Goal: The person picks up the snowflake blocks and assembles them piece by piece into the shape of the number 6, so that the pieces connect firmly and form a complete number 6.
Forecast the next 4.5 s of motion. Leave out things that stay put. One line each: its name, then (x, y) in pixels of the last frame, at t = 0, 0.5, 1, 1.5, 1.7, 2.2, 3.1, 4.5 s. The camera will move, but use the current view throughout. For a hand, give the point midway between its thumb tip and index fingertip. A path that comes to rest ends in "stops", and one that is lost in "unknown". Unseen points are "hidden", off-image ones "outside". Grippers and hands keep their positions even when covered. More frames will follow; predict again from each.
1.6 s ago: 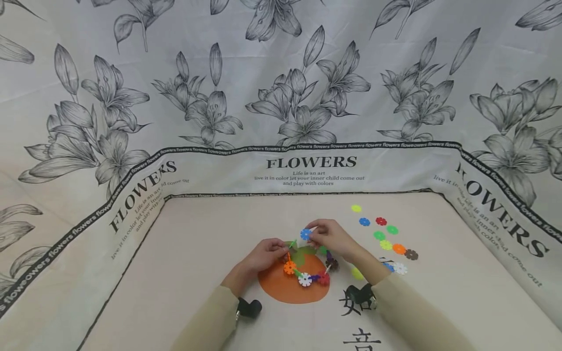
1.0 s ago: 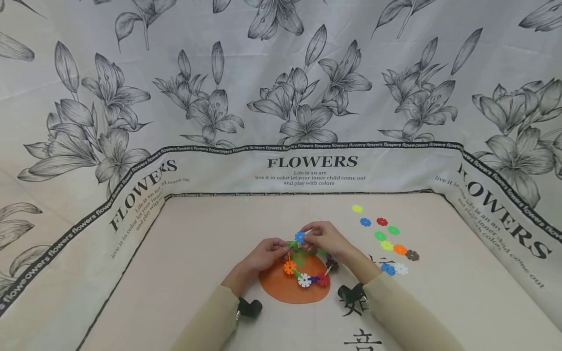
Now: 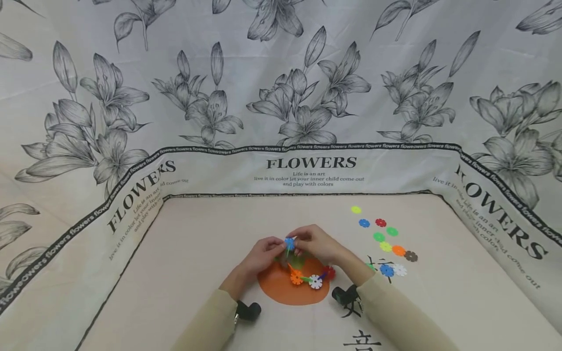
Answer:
yellow snowflake block: (358, 274) (358, 274) (358, 274) (358, 271) (353, 261) (323, 245) (297, 243) (291, 245)
right hand: (299, 240) (330, 235) (365, 264) (367, 270) (362, 262) (334, 248) (306, 238) (302, 242)

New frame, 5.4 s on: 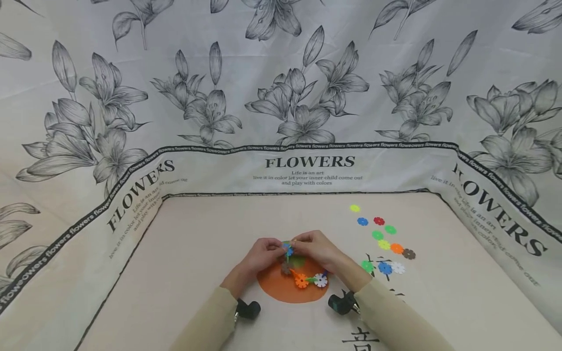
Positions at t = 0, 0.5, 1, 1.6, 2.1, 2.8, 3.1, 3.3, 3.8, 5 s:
green snowflake block: (367, 266) (367, 266) (367, 266) (367, 266) (338, 249) (301, 236) (298, 235) (296, 236) (293, 238) (295, 241)
right hand: (299, 243) (318, 236) (360, 247) (374, 264) (346, 244) (311, 232) (309, 232) (307, 233) (306, 235) (358, 235)

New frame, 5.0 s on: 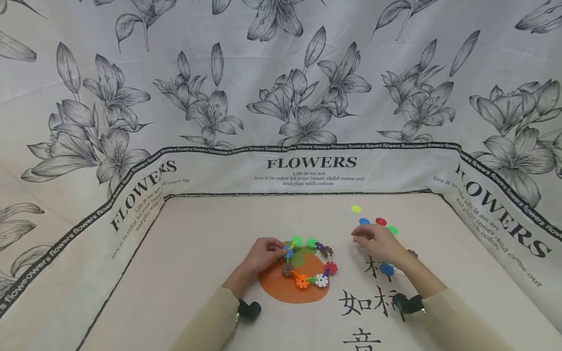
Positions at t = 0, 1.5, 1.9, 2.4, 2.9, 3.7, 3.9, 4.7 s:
blue snowflake block: (289, 253) (289, 255) (288, 256) (287, 254) (287, 254) (280, 262) stops
yellow snowflake block: hidden (385, 243) (354, 235) (310, 239) (305, 240) (299, 243) (298, 244) (300, 248)
right hand: (360, 236) (395, 243) (363, 237) (320, 240) (315, 241) (307, 247) (306, 247) (318, 250)

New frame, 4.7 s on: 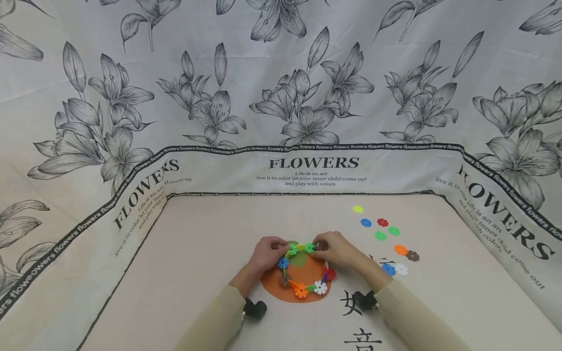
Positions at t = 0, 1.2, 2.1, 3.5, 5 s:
orange snowflake block: (400, 251) (400, 251) (400, 251) (400, 248) (299, 241)
left hand: (298, 246) (302, 251) (302, 252) (289, 258) (296, 257)
right hand: (319, 250) (321, 252) (317, 255) (409, 247) (308, 238)

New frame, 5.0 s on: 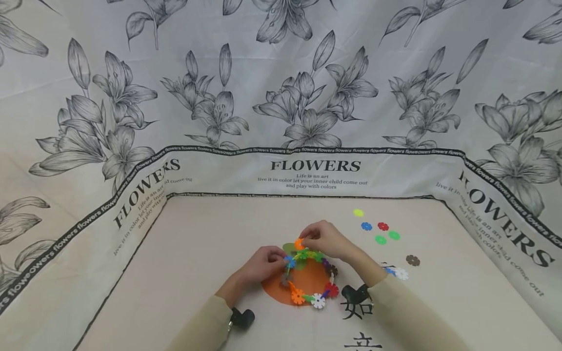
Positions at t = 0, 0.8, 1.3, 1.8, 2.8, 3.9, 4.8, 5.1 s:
orange snowflake block: (300, 244) (290, 250) stops
brown snowflake block: (413, 260) (413, 260) (413, 260) (413, 260) (413, 260) (413, 260) (415, 256) (395, 244)
right hand: (310, 240) (300, 245) (299, 252) (296, 255) (296, 259) (406, 245) (418, 258) (401, 245)

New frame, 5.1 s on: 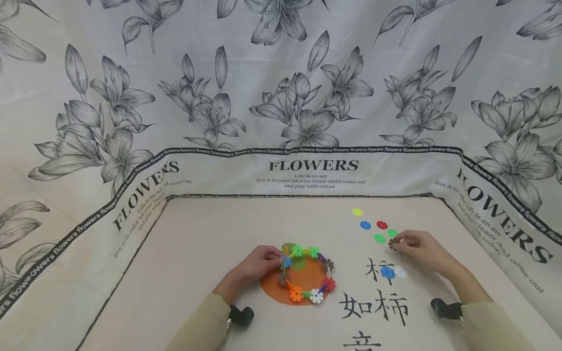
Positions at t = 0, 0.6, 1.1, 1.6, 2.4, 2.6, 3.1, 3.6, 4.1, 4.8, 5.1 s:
brown snowflake block: (393, 243) (329, 233) (294, 237) (288, 241) stops
right hand: (400, 244) (336, 232) (303, 234) (298, 238) (296, 242) (296, 242) (298, 239) (293, 248) stops

